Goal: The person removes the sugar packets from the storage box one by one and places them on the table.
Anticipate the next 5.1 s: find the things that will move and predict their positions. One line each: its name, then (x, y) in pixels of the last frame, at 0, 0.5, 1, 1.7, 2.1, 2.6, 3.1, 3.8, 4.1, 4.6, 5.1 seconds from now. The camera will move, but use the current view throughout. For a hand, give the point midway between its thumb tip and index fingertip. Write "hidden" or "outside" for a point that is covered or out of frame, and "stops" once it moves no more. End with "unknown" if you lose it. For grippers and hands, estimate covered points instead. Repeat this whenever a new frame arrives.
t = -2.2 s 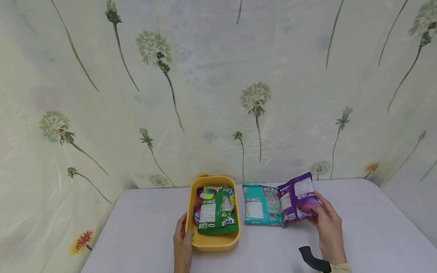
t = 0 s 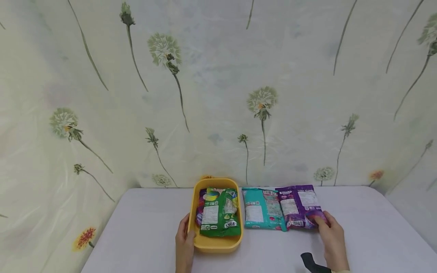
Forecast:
right hand: (327, 209) (326, 214) (327, 216) (315, 217) (285, 208) (250, 204) (235, 206) (225, 213) stops

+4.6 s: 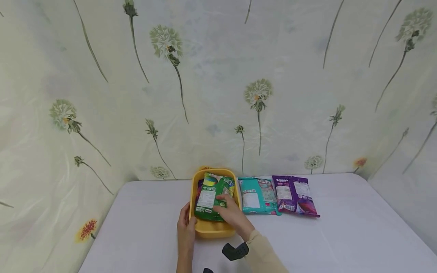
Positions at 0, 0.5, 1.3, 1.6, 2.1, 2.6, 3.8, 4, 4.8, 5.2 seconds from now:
green candy packet: (215, 198) (214, 198) (210, 199) (212, 202) (212, 202) (214, 200) (229, 205) (234, 207) (239, 212) (241, 213)
right hand: (224, 199) (223, 201) (227, 196) (225, 196) (221, 198) (228, 192) (247, 199) (251, 200) (257, 204) (259, 205)

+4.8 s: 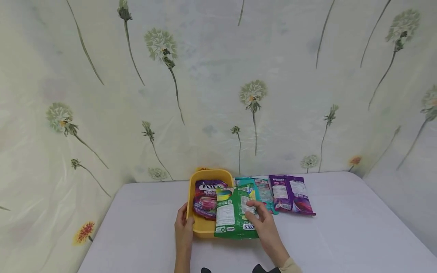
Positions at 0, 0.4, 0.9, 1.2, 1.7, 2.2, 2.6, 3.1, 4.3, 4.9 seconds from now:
green candy packet: (236, 212) (239, 213) (243, 215) (248, 216) (252, 218) (257, 221) (262, 223) (264, 230) (265, 236) (265, 229)
right hand: (253, 203) (256, 204) (260, 207) (264, 209) (268, 211) (273, 213) (277, 215) (278, 222) (280, 231) (288, 216)

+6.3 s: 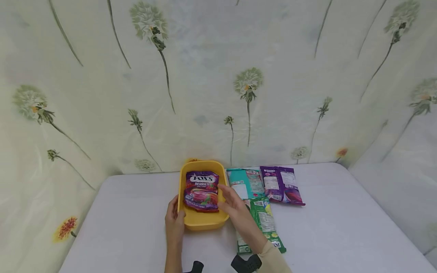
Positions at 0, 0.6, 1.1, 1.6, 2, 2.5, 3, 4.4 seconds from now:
purple Fox's Berries candy packet: (201, 191) (202, 191) (202, 191) (202, 192) (202, 190) (200, 188) (201, 186) (211, 187)
right hand: (226, 190) (218, 186) (217, 187) (214, 188) (214, 189) (212, 189) (215, 186) (227, 185)

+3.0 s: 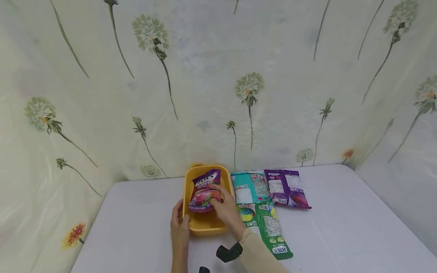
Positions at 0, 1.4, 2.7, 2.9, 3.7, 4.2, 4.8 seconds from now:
purple Fox's Berries candy packet: (206, 190) (216, 191) (230, 195) (233, 196) (242, 198) (251, 200) (261, 201)
right hand: (219, 190) (231, 189) (248, 193) (251, 194) (263, 195) (271, 196) (281, 198)

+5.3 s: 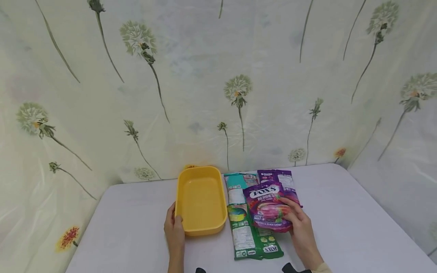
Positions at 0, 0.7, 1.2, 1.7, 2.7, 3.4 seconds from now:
purple Fox's Berries candy packet: (269, 206) (284, 218) (288, 222) stops
left hand: (187, 205) (187, 206) (187, 206) (187, 206) (188, 204) (188, 215)
right hand: (289, 201) (305, 213) (307, 219) (304, 222) (310, 220) (292, 214)

